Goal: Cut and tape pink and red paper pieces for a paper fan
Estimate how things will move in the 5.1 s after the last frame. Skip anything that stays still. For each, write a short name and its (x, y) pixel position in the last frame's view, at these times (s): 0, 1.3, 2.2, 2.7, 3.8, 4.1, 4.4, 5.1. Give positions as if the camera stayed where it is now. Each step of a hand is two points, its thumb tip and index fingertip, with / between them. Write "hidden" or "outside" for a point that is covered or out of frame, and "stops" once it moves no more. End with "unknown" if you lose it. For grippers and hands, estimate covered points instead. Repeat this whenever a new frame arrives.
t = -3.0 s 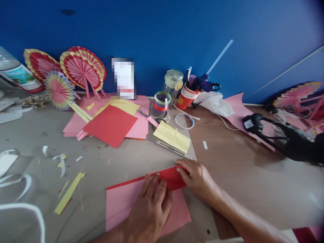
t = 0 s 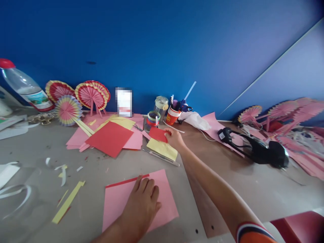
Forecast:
small red paper piece: (159, 134) (134, 138) (126, 123) (118, 126) hidden hidden hidden hidden
large red paper sheet: (110, 138) (110, 138) (111, 137) (111, 133) (108, 130) (111, 133) stops
left hand: (159, 199)/(157, 193) (83, 125)/(85, 124) (110, 135)/(111, 134) (112, 134)/(111, 130) (124, 127)/(128, 123) (142, 129)/(147, 120) (146, 126)/(150, 117) (154, 120)/(157, 118)
right hand: (166, 134)/(163, 131) (141, 136)/(138, 131) (128, 119)/(130, 116) (121, 123)/(123, 119) (163, 125)/(159, 124) (158, 123)/(158, 116) (159, 122)/(157, 117) (167, 125)/(163, 119)

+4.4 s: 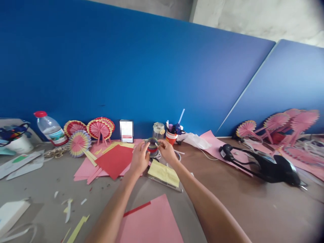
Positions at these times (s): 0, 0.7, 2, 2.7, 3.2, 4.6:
pink paper sheet with red edge strip: (148, 225) (148, 225) (148, 225) (148, 225) (144, 239) (143, 241)
short white tape strip: hidden (162, 149) (157, 189) (159, 196) (159, 201) (162, 194)
left hand: (147, 151)/(150, 142) (154, 145)/(156, 143) (152, 191)/(148, 196) (147, 199)/(149, 209) outside/(160, 225) outside/(163, 229)
right hand: (159, 146)/(157, 142) (165, 150)/(161, 144) (163, 190)/(166, 192) (168, 195)/(170, 198) (164, 199)/(168, 203) (167, 195)/(170, 197)

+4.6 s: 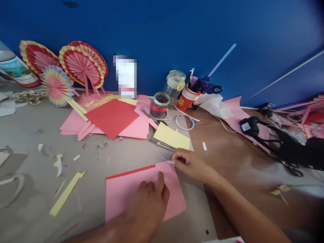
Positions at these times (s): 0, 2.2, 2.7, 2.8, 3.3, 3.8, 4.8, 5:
short white tape strip: (168, 161) (162, 164) stops
right hand: (174, 163)/(178, 166) (165, 165)/(172, 166) (165, 166)/(172, 166) (165, 166)/(171, 166) (164, 165)/(170, 167) (164, 165)/(171, 166) (168, 163)/(171, 167) (172, 163)/(174, 167)

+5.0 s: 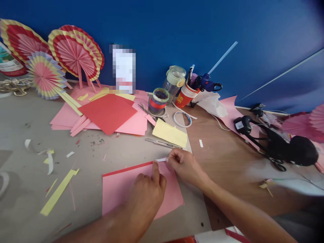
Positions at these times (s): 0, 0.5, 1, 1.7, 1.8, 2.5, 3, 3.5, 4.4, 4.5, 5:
short white tape strip: (161, 160) (164, 159) (167, 163) (161, 158) (161, 159) (165, 156) (165, 155) (166, 156) (167, 157) (168, 158) (165, 158)
left hand: (157, 190)/(155, 181) (156, 190)/(156, 179) (157, 190)/(156, 181) (156, 189)/(155, 181) (156, 189)/(155, 182) (156, 189)/(157, 180) (154, 189)/(160, 177) (160, 189)/(161, 174) (161, 190)/(162, 173) (161, 190)/(163, 173) (164, 195)/(163, 175)
right hand: (170, 159)/(172, 163) (174, 158)/(175, 162) (176, 160)/(180, 165) (168, 157)/(172, 161) (169, 158)/(172, 162) (171, 152)/(174, 158) (171, 152)/(176, 158) (171, 153)/(175, 158) (173, 154)/(177, 160) (174, 154)/(177, 160) (172, 156)/(176, 163)

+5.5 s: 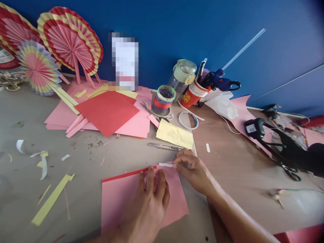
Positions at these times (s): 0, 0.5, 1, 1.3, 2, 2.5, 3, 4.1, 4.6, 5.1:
pink paper sheet with red edge strip: (143, 198) (143, 198) (143, 198) (143, 197) (143, 197) (143, 196) (143, 196) (143, 195) (142, 195) (142, 213)
short white tape strip: (167, 165) (166, 165) (165, 165) (164, 165) (164, 164) (164, 164) (164, 164) (165, 163) (166, 163) (168, 173)
left hand: (167, 202)/(166, 182) (165, 203)/(166, 183) (166, 203)/(166, 183) (165, 202)/(166, 183) (167, 201)/(166, 182) (162, 200)/(164, 181) (163, 202)/(163, 182) (162, 201)/(163, 182) (163, 199)/(164, 183) (167, 173)/(174, 173)
right hand: (175, 164)/(176, 171) (174, 163)/(176, 170) (173, 163)/(176, 170) (174, 162)/(176, 170) (174, 162)/(176, 170) (174, 162)/(176, 170) (175, 161)/(177, 169) (182, 160)/(184, 166) (180, 163)/(177, 163) (177, 173)/(178, 174)

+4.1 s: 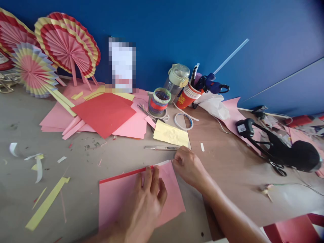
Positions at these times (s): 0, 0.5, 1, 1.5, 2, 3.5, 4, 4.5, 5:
pink paper sheet with red edge strip: (140, 196) (140, 195) (140, 211) (150, 227) (150, 222) (148, 220) (147, 220) (147, 222) (138, 230)
short white tape strip: (161, 163) (162, 163) (165, 172) hidden hidden hidden hidden (169, 171) (164, 181)
left hand: (159, 201)/(160, 182) (160, 198)/(161, 183) (164, 172)/(170, 172) (165, 174)/(170, 181) (165, 174)/(167, 181) (166, 173)/(162, 178) (163, 171)/(159, 178) (169, 172)/(161, 177) (163, 182)/(156, 186)
right hand: (178, 160)/(180, 165) (176, 162)/(173, 163) (173, 171)/(174, 173) (171, 178)/(174, 178) (171, 175)/(172, 175) (170, 174)/(172, 177) (167, 175)/(167, 165) (177, 164)/(174, 158) (167, 183)/(168, 185)

